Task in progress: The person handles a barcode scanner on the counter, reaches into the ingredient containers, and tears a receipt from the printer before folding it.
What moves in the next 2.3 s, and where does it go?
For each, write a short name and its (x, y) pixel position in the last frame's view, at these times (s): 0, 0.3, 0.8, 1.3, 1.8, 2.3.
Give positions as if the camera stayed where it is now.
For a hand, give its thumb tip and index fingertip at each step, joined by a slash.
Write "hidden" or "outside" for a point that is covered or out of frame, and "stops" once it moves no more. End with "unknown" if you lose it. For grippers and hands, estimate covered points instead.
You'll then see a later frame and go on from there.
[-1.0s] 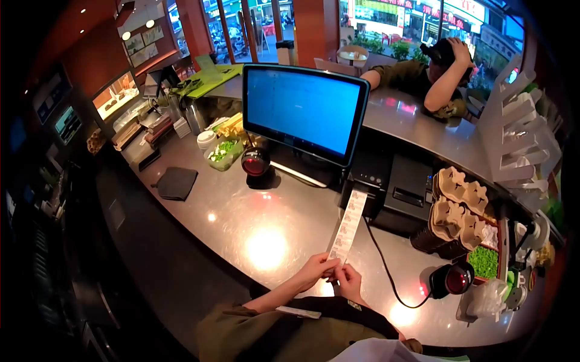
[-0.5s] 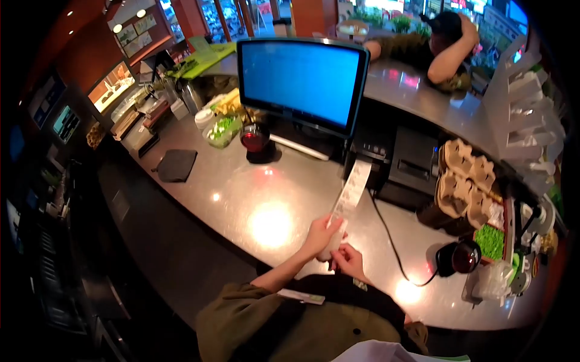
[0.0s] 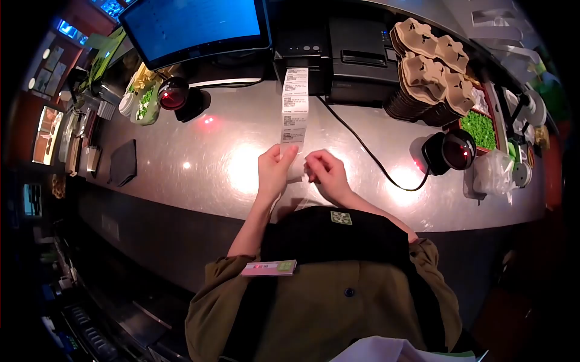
long white printed paper strip: (295, 113) (299, 114) (296, 102) stops
short white paper slip: hidden hidden hidden (293, 177) (309, 143) (337, 87)
left hand: (294, 148)/(297, 148) (301, 161)/(303, 159) (286, 171)/(289, 170) (286, 172)/(286, 172) (298, 138)/(300, 137) (330, 79)/(337, 72)
right hand: (308, 162)/(305, 163) (309, 157)/(307, 159) (286, 167)/(286, 161) (274, 149)/(278, 148) (311, 143)/(306, 133) (358, 95)/(351, 77)

